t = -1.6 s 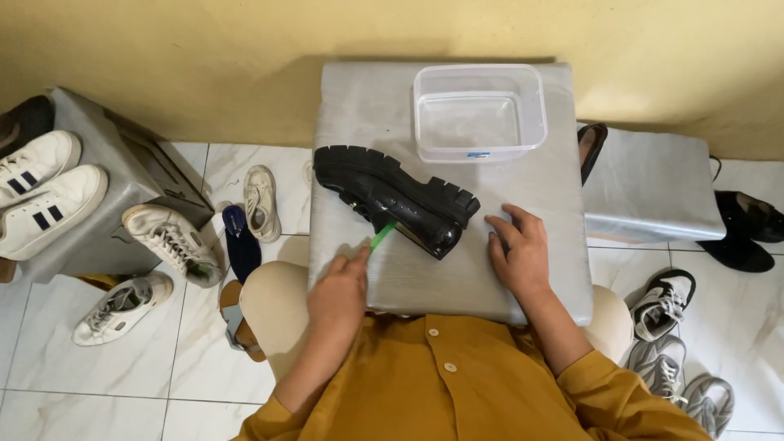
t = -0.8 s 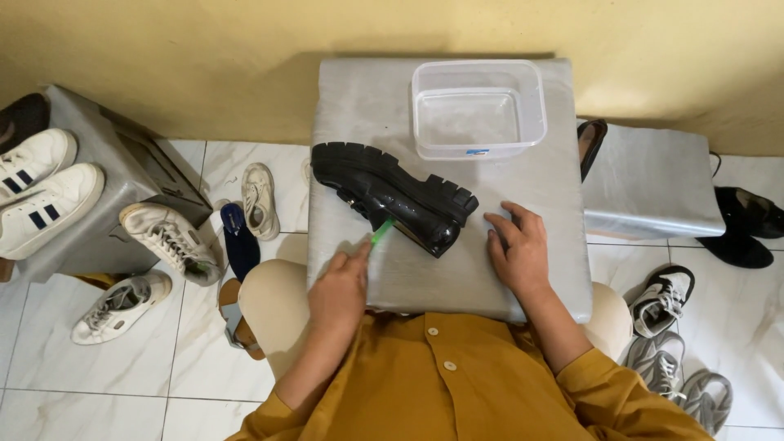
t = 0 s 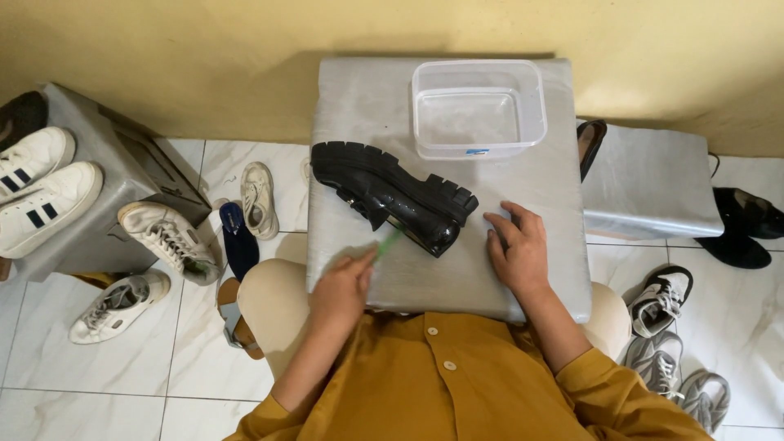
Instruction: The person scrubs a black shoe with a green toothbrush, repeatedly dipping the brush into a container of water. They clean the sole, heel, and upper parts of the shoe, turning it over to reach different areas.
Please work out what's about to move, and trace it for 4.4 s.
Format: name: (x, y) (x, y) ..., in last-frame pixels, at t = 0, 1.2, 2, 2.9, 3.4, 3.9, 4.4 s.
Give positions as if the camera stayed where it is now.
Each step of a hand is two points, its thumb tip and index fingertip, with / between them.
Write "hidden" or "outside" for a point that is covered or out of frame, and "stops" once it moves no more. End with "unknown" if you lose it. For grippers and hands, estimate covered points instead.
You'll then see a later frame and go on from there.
green toothbrush: (386, 245) (376, 231) (390, 249) (391, 249) (377, 236) stops
left hand: (369, 273)/(378, 252) (359, 262)/(367, 239) (375, 275)/(385, 254) (375, 275)/(387, 256) (362, 266)/(369, 245) stops

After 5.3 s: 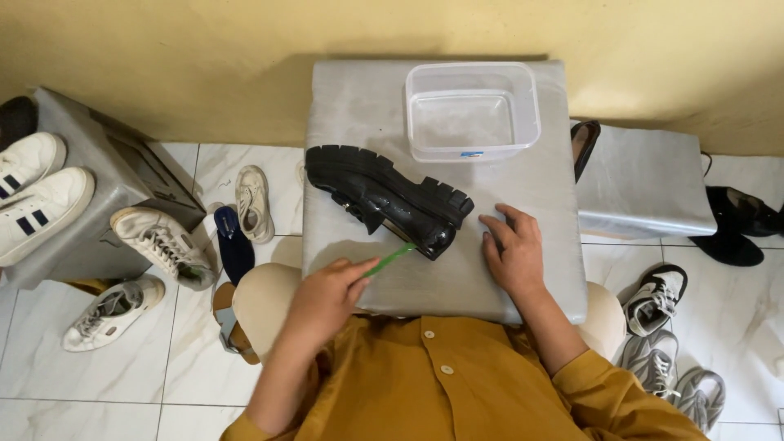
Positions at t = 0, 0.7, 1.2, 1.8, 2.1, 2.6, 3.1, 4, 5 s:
green toothbrush: (386, 261) (466, 107) (452, 105) (415, 124) (316, 140) (315, 191) (315, 204) (332, 206) (412, 251)
left hand: (367, 284)/(383, 264) (445, 114)/(448, 120) (435, 104)/(434, 116) (388, 155)/(401, 129) (301, 186)/(301, 156) (308, 234)/(305, 207) (311, 246)/(305, 218) (322, 248)/(322, 223) (383, 284)/(398, 260)

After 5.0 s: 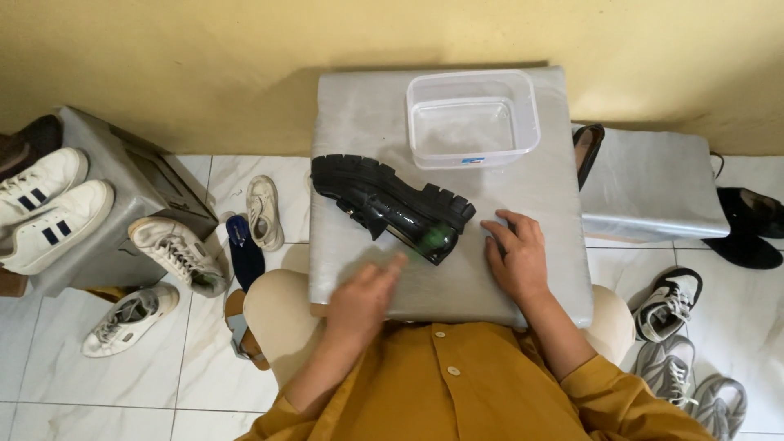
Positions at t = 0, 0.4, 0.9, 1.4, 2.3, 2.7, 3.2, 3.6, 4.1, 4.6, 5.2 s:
green toothbrush: (416, 251) (399, 228) (367, 213) (366, 210) (433, 259) (339, 203) (318, 198) (343, 201) (321, 202) (308, 195) (332, 198)
left hand: (389, 284)/(403, 261) (376, 268)/(387, 245) (349, 254)/(355, 225) (348, 253)/(352, 226) (402, 285)/(416, 268) (327, 246)/(328, 219) (310, 237)/(310, 212) (325, 238)/(329, 215) (310, 237)/(310, 213) (296, 231)/(296, 210) (320, 233)/(321, 209)
right hand: (491, 238)/(486, 225) (492, 239)/(485, 225) (492, 240)/(486, 225) (496, 236)/(503, 214) (492, 237)/(501, 216) (493, 236)/(500, 213) (492, 237)/(504, 207) (493, 236)/(500, 213) (475, 235)/(487, 202) stops

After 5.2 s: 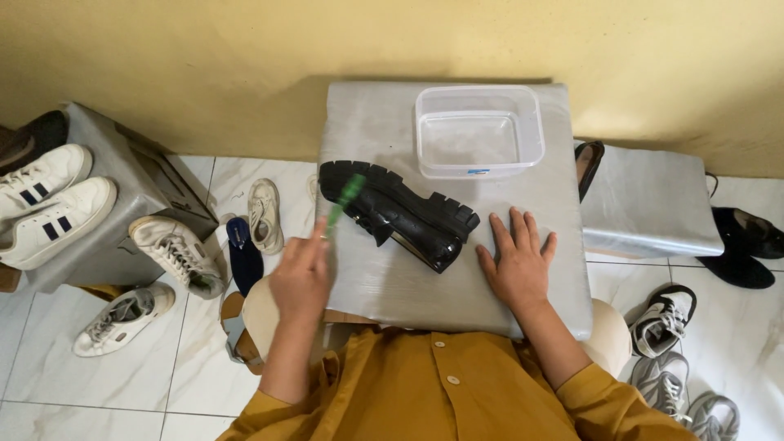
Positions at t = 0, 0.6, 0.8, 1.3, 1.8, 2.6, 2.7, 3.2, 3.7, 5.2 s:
green toothbrush: (339, 206) (388, 227) (355, 209) (356, 209) (415, 244) (381, 227) (374, 223) (391, 229) (369, 221) (409, 245)
left hand: (326, 239)/(328, 216) (362, 260)/(372, 240) (333, 244)/(340, 221) (336, 245)/(340, 222) (384, 272)/(395, 255) (357, 259)/(366, 238) (352, 258)/(360, 237) (369, 261)/(378, 240) (345, 255)/(353, 234) (376, 271)/(389, 254)

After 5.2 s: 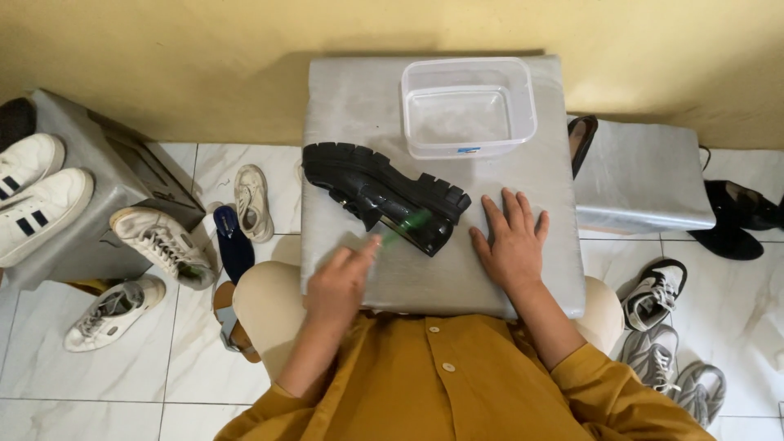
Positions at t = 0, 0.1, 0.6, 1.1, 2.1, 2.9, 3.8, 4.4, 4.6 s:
green toothbrush: (399, 229) (367, 214) (399, 229) (375, 215) (375, 220) (367, 226) (373, 224) (375, 220) (363, 220)
left hand: (366, 257)/(380, 238) (345, 247)/(352, 226) (366, 257)/(379, 240) (350, 247)/(357, 224) (349, 254)/(356, 235) (344, 258)/(349, 240) (350, 250)/(351, 232) (348, 253)/(352, 235) (340, 252)/(342, 234)
right hand: (473, 230)/(485, 199) (473, 230)/(485, 200) (474, 231)/(485, 200) (474, 231)/(486, 200) (476, 233)/(488, 201) (476, 234)/(488, 202) (620, 353)/(610, 334) unknown

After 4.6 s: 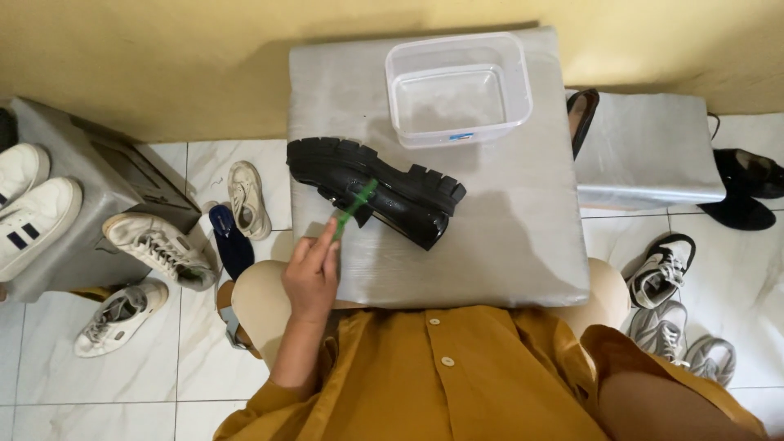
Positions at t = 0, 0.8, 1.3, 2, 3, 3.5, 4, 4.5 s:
green toothbrush: (352, 208) (338, 196) (359, 201) (444, 272) (417, 233) (420, 265) (415, 267) (397, 267)
left hand: (330, 242)/(331, 224) (322, 232)/(327, 209) (342, 238)/(348, 212) (402, 287)/(420, 276) (383, 266)/(402, 248) (384, 282)/(411, 268) (384, 267)/(394, 271) (369, 270)/(388, 265)

